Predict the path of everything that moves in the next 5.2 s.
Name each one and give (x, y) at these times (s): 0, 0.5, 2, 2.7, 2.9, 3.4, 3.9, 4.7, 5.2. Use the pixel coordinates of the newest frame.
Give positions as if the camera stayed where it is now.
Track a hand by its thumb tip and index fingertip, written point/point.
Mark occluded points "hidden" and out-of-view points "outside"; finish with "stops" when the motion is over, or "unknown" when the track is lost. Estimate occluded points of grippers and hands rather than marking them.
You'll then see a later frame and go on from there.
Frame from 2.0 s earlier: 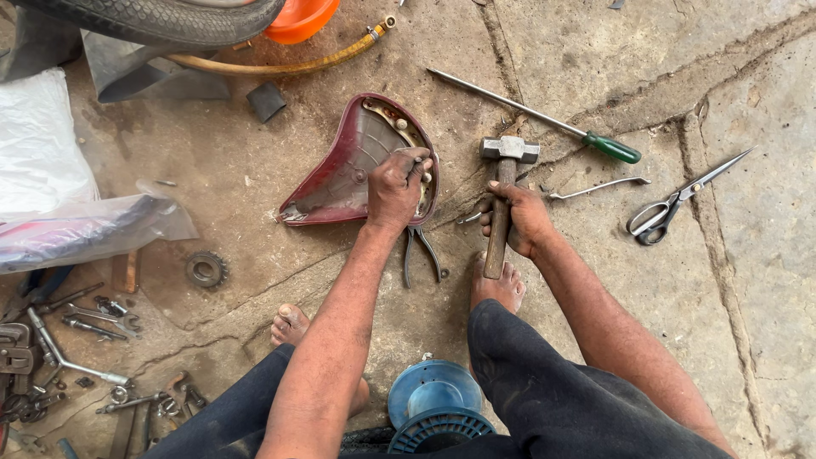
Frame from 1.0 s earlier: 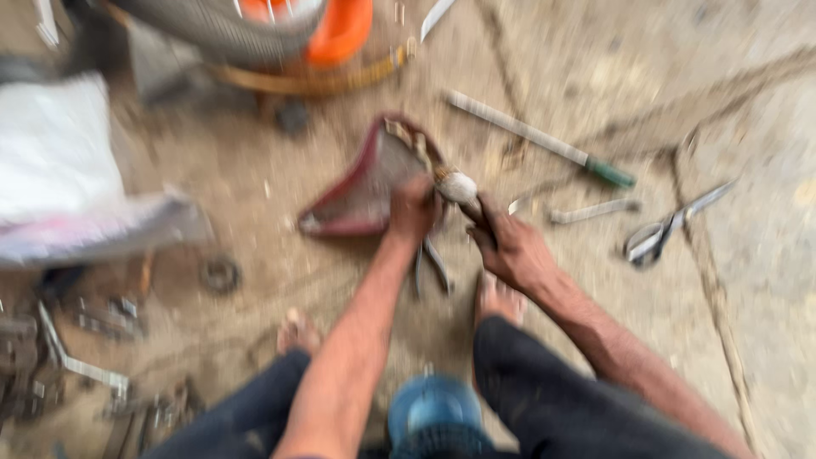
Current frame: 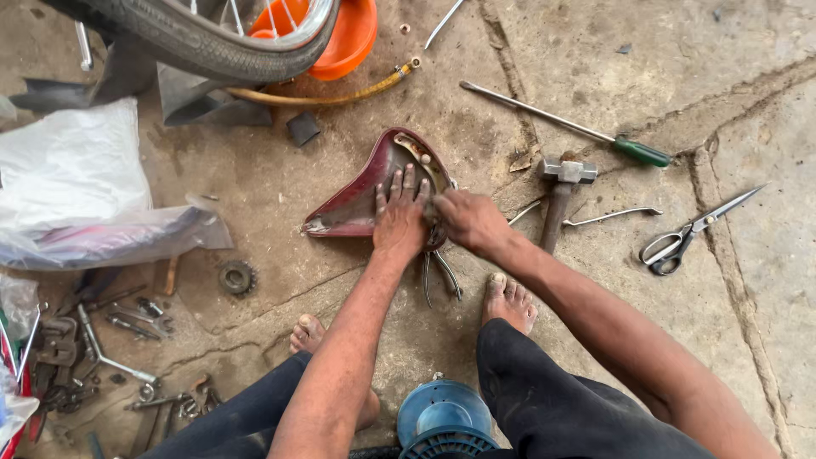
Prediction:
maroon bicycle saddle shell: (377, 191) (387, 195) (399, 166) (435, 181) (435, 182) (432, 177) (424, 176) (434, 283) (410, 302)
long green-handled screwdriver: (570, 126) (570, 126) (583, 122) (444, 244) (440, 247) (436, 265) (526, 206) outside outside
curved metal saddle plate: (435, 172) (435, 172) (348, 120) (365, 179) (365, 179) (362, 172) (358, 183) (353, 259) (344, 388)
left hand: (434, 215)/(428, 177) (439, 216)/(433, 175) (354, 121)/(346, 122) (388, 193)/(371, 173) (389, 192)/(370, 171) (394, 189)/(371, 171) (359, 170)/(370, 171) (380, 229)/(379, 223) (343, 244)/(358, 224)
right hand: (440, 199)/(440, 189) (484, 180)/(481, 188) (615, 194)/(619, 170) (522, 300)/(522, 271) (520, 301)/(520, 275) (508, 306)/(493, 295) (566, 262)/(579, 241) (367, 289)/(374, 265) (380, 219)/(386, 214)

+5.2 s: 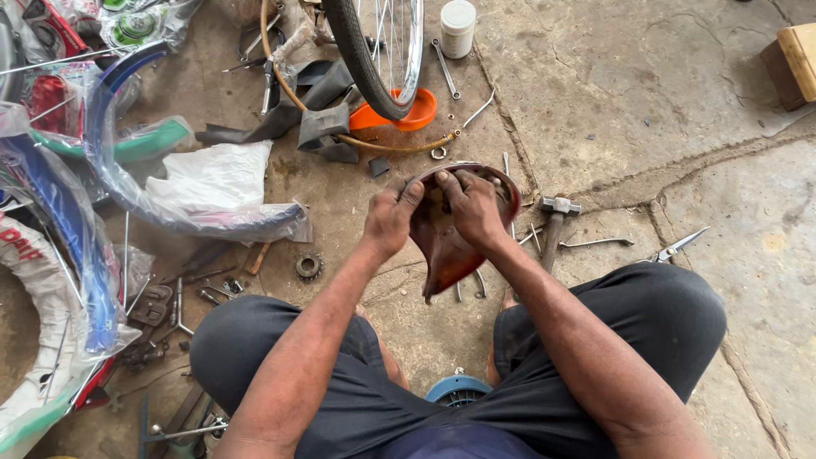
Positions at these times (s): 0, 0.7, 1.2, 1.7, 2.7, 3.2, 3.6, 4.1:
maroon bicycle saddle shell: (456, 232) (430, 247) (395, 211) (415, 205) (432, 203) (438, 211) (448, 193) (444, 231)
curved metal saddle plate: (442, 189) (411, 184) (445, 183) (491, 175) (450, 195) (446, 187) (420, 211) (454, 249)
left hand: (422, 185)/(426, 189) (416, 172)/(409, 181) (353, 153)/(357, 167) (371, 152)/(363, 162) (413, 179)/(411, 168) (432, 170)/(417, 175) (414, 162)/(408, 166) (438, 182)/(430, 182)
right hand: (444, 175)/(444, 184) (428, 217)/(424, 176) (405, 230)/(409, 219) (545, 123)/(536, 139) (459, 203)/(463, 179) (437, 199)/(445, 182) (411, 226)/(431, 221) (443, 220)/(432, 236)

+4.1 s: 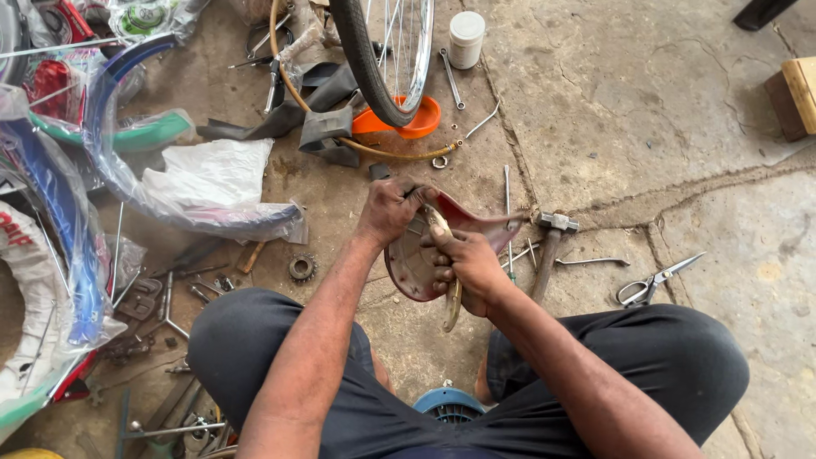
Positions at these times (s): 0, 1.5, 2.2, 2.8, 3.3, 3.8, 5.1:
maroon bicycle saddle shell: (440, 242) (417, 246) (427, 217) (468, 276) (412, 245) (385, 222) (661, 192)
curved metal saddle plate: (449, 261) (428, 221) (415, 226) (398, 192) (380, 156) (374, 99) (440, 133)
left hand: (437, 193)/(429, 192) (413, 187)/(399, 190) (389, 185)/(398, 201) (438, 245)/(454, 232) (403, 163)/(403, 179) (385, 100)/(388, 131) (458, 137)/(454, 148)
right hand: (439, 232)/(427, 247) (433, 235)/(440, 241) (425, 248)/(425, 257) (462, 237)/(445, 239) (426, 242)/(434, 211) (391, 238)/(411, 223) (680, 163)/(692, 142)

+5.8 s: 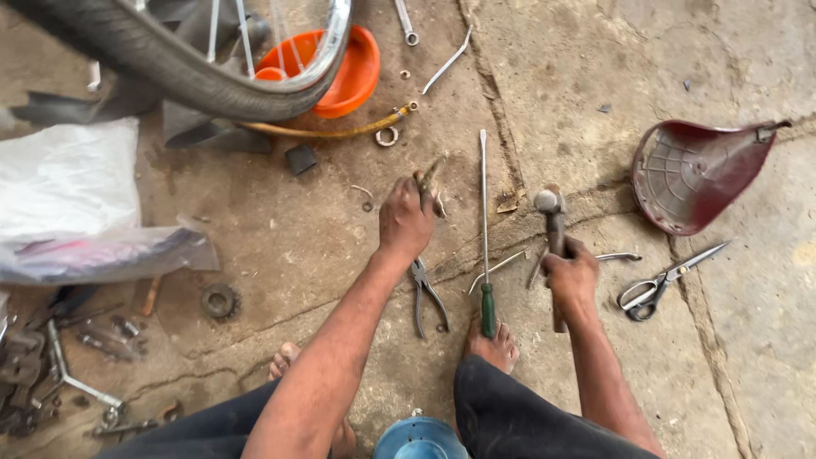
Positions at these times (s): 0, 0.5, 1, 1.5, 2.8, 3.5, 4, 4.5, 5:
maroon bicycle saddle shell: (699, 172) (699, 172) (699, 172) (699, 172) (699, 172) (699, 172) (692, 170) (471, 412) outside
wooden-handled hammer: (555, 232) (463, 210) (493, 181) (488, 186) stops
curved metal saddle plate: (427, 182) (419, 178) (413, 188) (409, 202) (355, 209) (316, 218) (329, 219) hidden hidden
small bent metal clip: (440, 205) (440, 205) (440, 205) (440, 205) (440, 205) (644, 260) (621, 280) stops
left hand: (429, 187)/(419, 182) (431, 192)/(425, 195) (427, 190)/(416, 195) (426, 197)/(415, 190) (349, 197)/(358, 202) (302, 225)/(309, 223) (325, 208)/(328, 206) (35, 273)/(267, 210) (161, 351)/(261, 336)
right hand: (542, 250)/(555, 236) (462, 218)/(466, 192) (488, 212)/(502, 183) (486, 214)/(495, 194) (486, 203)/(499, 179) (632, 254)/(645, 249) (695, 200)/(722, 202) (606, 294)/(571, 276) (399, 387)/(410, 370)

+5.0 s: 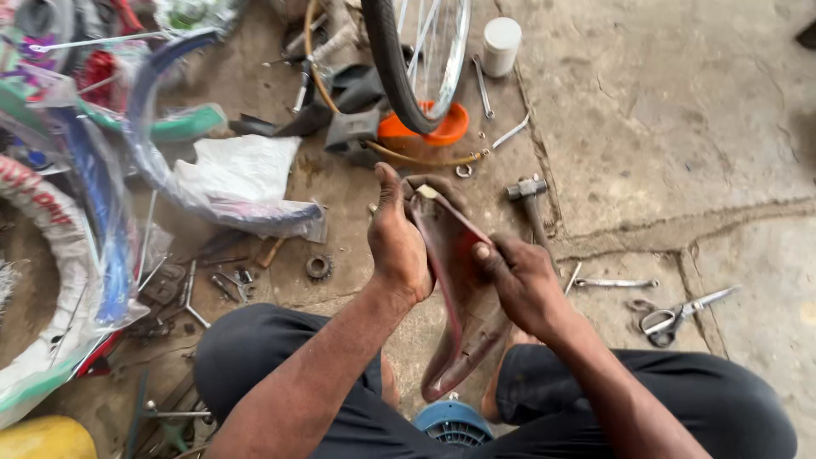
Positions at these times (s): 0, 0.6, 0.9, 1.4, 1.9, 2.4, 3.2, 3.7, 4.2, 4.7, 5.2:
maroon bicycle saddle shell: (462, 293) (471, 289) (473, 287) (446, 266) (454, 267) (454, 277) (452, 284) (465, 242) (430, 252) (424, 259) (438, 268)
left hand: (379, 179)/(428, 179) (407, 170)/(430, 179) (408, 176)/(432, 183) (401, 171)/(428, 182) (400, 170)/(429, 180) (407, 171)/(436, 180) (406, 174)/(436, 182) (471, 203)/(456, 188) (439, 220)/(434, 209) (413, 231)/(421, 225) (446, 230)/(450, 228)
right hand: (480, 254)/(483, 262) (462, 235)/(446, 239) (461, 231)/(443, 238) (463, 228)/(463, 246) (474, 227)/(478, 227) (466, 228)/(474, 245) (463, 231)/(476, 248) (487, 205)/(497, 216) (492, 189)/(491, 179) (469, 219)/(473, 205) (506, 189)/(516, 178)

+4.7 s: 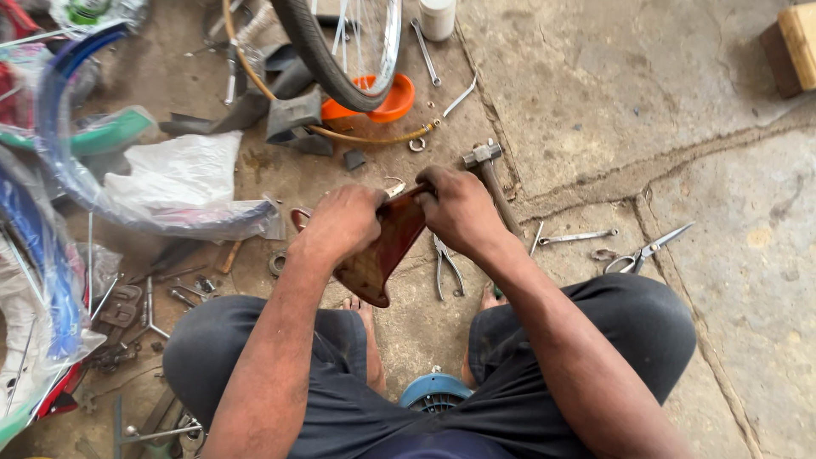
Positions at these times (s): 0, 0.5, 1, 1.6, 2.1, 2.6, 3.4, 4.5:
maroon bicycle saddle shell: (379, 245) (400, 251) (401, 263) (415, 268) (396, 253) (412, 251) (410, 249) (412, 234)
notched metal ring: (417, 143) (417, 143) (417, 143) (417, 143) (417, 143) (417, 143) (424, 183) hidden
left hand: (365, 217)/(374, 209) (404, 210)/(408, 207) (401, 226)/(408, 221) (411, 229)/(415, 223) (382, 219)/(381, 211) (413, 138)/(413, 133) (412, 180)/(418, 173) (437, 150)/(437, 150)
right hand: (418, 198)/(421, 182) (454, 160)/(463, 148) (482, 159)/(487, 149) (474, 183)/(468, 177) (463, 179)/(466, 170) (451, 199)/(457, 194) (428, 234)/(434, 232) (532, 240)/(534, 239)

